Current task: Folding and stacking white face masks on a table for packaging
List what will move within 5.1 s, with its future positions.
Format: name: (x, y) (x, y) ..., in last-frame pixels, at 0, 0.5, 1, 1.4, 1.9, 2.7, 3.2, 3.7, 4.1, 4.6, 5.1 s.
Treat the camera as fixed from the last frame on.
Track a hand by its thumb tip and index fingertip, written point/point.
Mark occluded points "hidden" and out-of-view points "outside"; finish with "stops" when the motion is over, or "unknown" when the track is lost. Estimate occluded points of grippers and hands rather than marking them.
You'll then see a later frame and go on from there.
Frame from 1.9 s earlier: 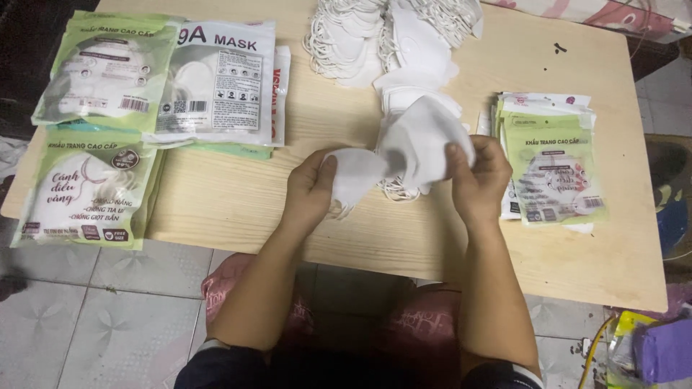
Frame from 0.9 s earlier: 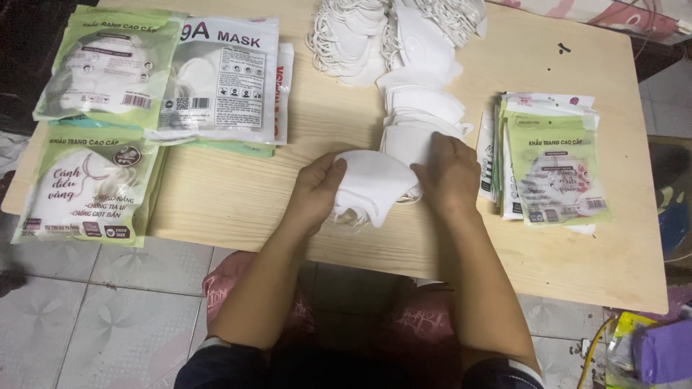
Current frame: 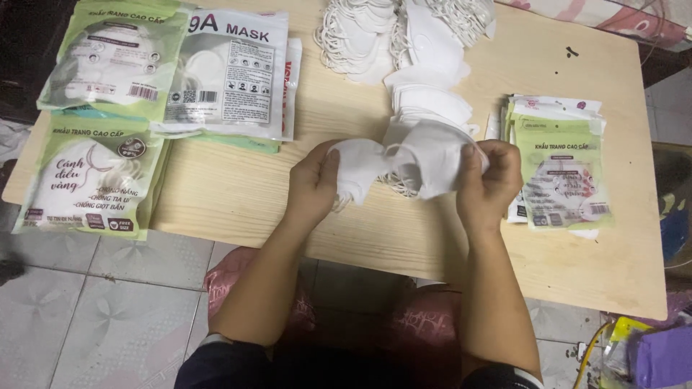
stack of white face masks: (356, 170) (365, 192) (371, 183) (370, 184) (361, 180) (374, 196) (376, 195) (374, 184) (372, 185) (370, 184) (355, 179)
white face mask: (435, 156) (382, 189) hidden hidden hidden hidden hidden hidden hidden hidden hidden
white face mask: hidden hidden (411, 148) (414, 150) (416, 157) (381, 193) hidden hidden hidden hidden hidden
white face mask: hidden hidden hidden hidden hidden hidden hidden hidden (413, 154) (409, 160) (408, 179)
left hand: (332, 152)/(344, 145) (343, 159)/(356, 154) (338, 157)/(351, 149) (339, 156)/(352, 150) (335, 152)/(345, 146) (350, 163)/(363, 158) (347, 166)/(360, 157) (348, 173)/(340, 131) (349, 173)/(364, 161) (346, 174)/(364, 166) (354, 163)/(359, 159)
right hand: (469, 145)/(479, 148) (400, 171)/(407, 166) (415, 159)/(431, 143) (419, 170)/(432, 146) (433, 154)/(441, 148) (397, 182)/(402, 175) (382, 193)/(404, 149) (415, 161)/(432, 152) (425, 175)/(444, 151) (425, 170)/(433, 158) (424, 168)/(429, 162)

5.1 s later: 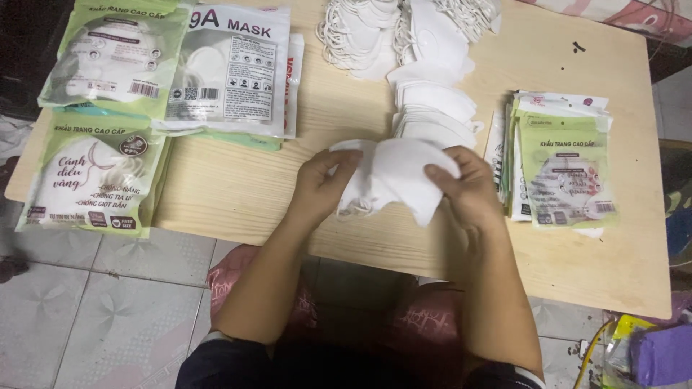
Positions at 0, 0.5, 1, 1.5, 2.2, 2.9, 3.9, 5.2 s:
stack of white face masks: (356, 176) (363, 176) (369, 185) (366, 183) (377, 198) (378, 193) (363, 190) (378, 194)
white face mask: (410, 176) (370, 170) hidden hidden hidden hidden hidden hidden
white face mask: hidden (424, 147) (424, 147) (432, 148) (388, 193) hidden hidden hidden
white face mask: hidden hidden hidden hidden hidden (423, 147) (407, 184) (385, 190)
left hand: (355, 160)/(360, 156) (342, 156)/(350, 155) (345, 159)/(354, 162) (348, 159)/(357, 162) (360, 165)/(367, 181) (353, 163)/(364, 169) (352, 163)/(364, 174) (361, 171)/(370, 177)
right hand: (426, 164)/(431, 159) (436, 155)/(444, 144) (429, 169)/(456, 136) (469, 144)/(472, 144) (403, 179)/(408, 172) (430, 171)/(454, 141) (429, 166)/(431, 161) (427, 169)/(448, 137)

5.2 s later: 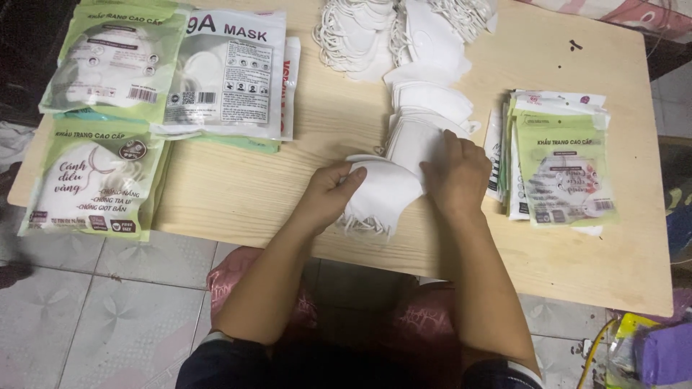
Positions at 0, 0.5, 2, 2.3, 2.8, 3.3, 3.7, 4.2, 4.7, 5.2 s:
stack of white face masks: (377, 193) (367, 183) (375, 187) (372, 185) (372, 185) (365, 183) (372, 194) (373, 184) (366, 181) (375, 191)
white face mask: (416, 143) (450, 144) hidden hidden hidden hidden hidden hidden hidden hidden
white face mask: hidden hidden (420, 145) (423, 149) (421, 149) (448, 144) (382, 188) hidden hidden hidden
white face mask: hidden hidden hidden hidden hidden hidden hidden (420, 142) (438, 136) (384, 182)
left hand: (360, 170)/(369, 177) (355, 162)/(360, 167) (351, 164)/(360, 165) (350, 164)/(359, 165) (352, 165)/(361, 163) (351, 163)/(358, 160) (355, 165)/(365, 168) (345, 160)/(356, 162) (346, 159)/(353, 158) (356, 165)/(362, 167)
right hand: (426, 168)/(447, 136) (486, 139)/(490, 139) (438, 167)/(450, 150) (448, 154)/(454, 149) (445, 151)/(451, 150) (494, 141)/(505, 140) (408, 169)/(413, 164) (431, 166)/(451, 142) (475, 141)/(478, 140) (403, 171)/(409, 169)

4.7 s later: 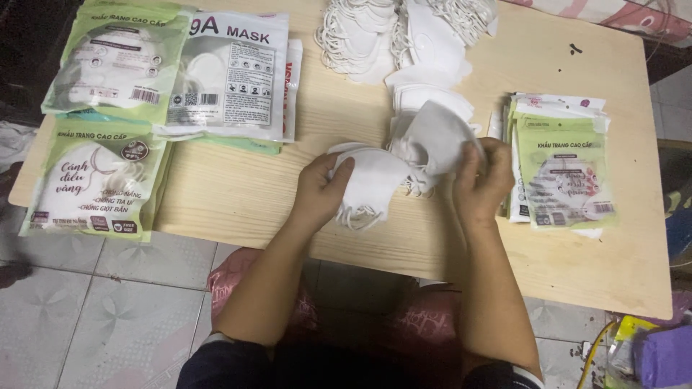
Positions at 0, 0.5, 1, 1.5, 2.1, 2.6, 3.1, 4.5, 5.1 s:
stack of white face masks: (368, 182) (377, 192) (364, 191) (388, 199) (389, 187) (384, 188) (378, 201) (370, 197) (359, 217)
white face mask: (440, 137) (386, 183) hidden hidden hidden hidden hidden hidden hidden
left hand: (347, 160)/(355, 158) (358, 166)/(364, 167) (339, 168)/(342, 162) (346, 165)/(367, 167) (355, 166)/(371, 160) (355, 162)/(364, 159) (346, 157)/(374, 163) (342, 150)/(351, 146) (340, 148)/(360, 179)
right hand: (476, 142)/(480, 141) (405, 172)/(410, 170) (399, 208)/(389, 170) (390, 217)/(401, 182) (384, 211)/(400, 176) (382, 208)/(390, 184) (384, 211)/(389, 193) (362, 210)/(373, 193) (379, 231)/(376, 204)

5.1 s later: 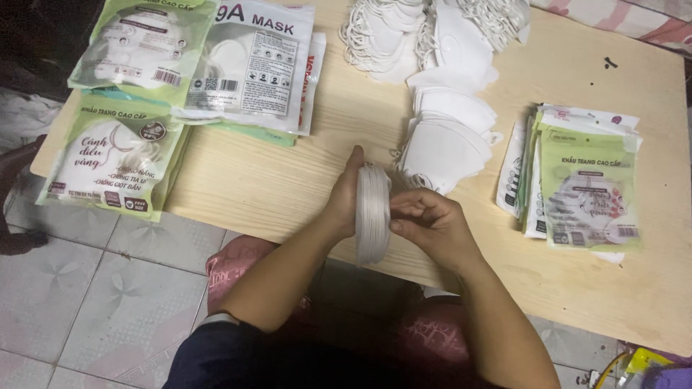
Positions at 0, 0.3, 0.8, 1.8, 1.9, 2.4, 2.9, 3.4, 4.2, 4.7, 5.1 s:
left hand: (360, 143)/(377, 175) (365, 146)/(376, 150) (355, 148)/(381, 164) stops
right hand: (392, 229)/(392, 201) (400, 219)/(404, 183) (389, 224)/(392, 192) (404, 208)/(401, 180) (397, 210)/(390, 186) (393, 214)/(396, 184) (382, 228)/(387, 196) (385, 227)/(387, 195) (387, 228)/(389, 194) (379, 227)/(384, 194) (382, 226)/(384, 192)

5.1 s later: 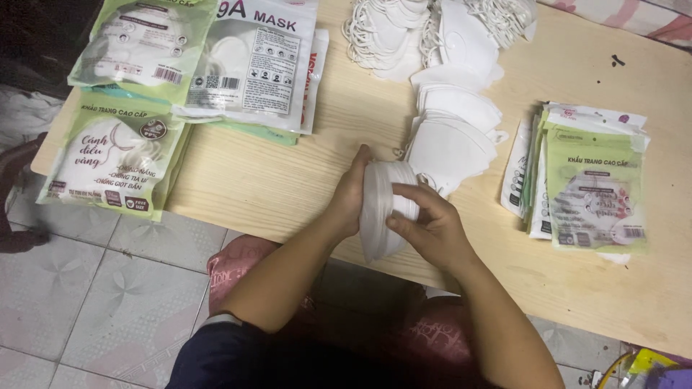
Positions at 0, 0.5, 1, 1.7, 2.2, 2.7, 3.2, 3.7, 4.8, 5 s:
stack of white face masks: (386, 207) (387, 207) (387, 207) (388, 207) (386, 207) (388, 204) (455, 149) (424, 159) (349, 128) (350, 130)
white face mask: hidden hidden hidden hidden hidden hidden (400, 198) (412, 214) (410, 196) (423, 199)
left hand: (362, 143)/(381, 164) (361, 146)/(381, 165) (363, 142)/(384, 163) (364, 143)/(384, 164) (362, 143)/(380, 166) (364, 140)/(378, 160) (376, 141)/(362, 131) (412, 199)/(413, 185) (356, 141)/(363, 151) (361, 144)/(362, 159)
right hand: (384, 224)/(387, 189) (395, 212)/(387, 193) (395, 212)/(396, 176) (396, 210)/(395, 176) (385, 221)/(389, 189) (391, 221)/(396, 185) (481, 170)/(510, 142) (441, 190)/(465, 168) (427, 208)/(442, 187) (451, 205)/(452, 192)

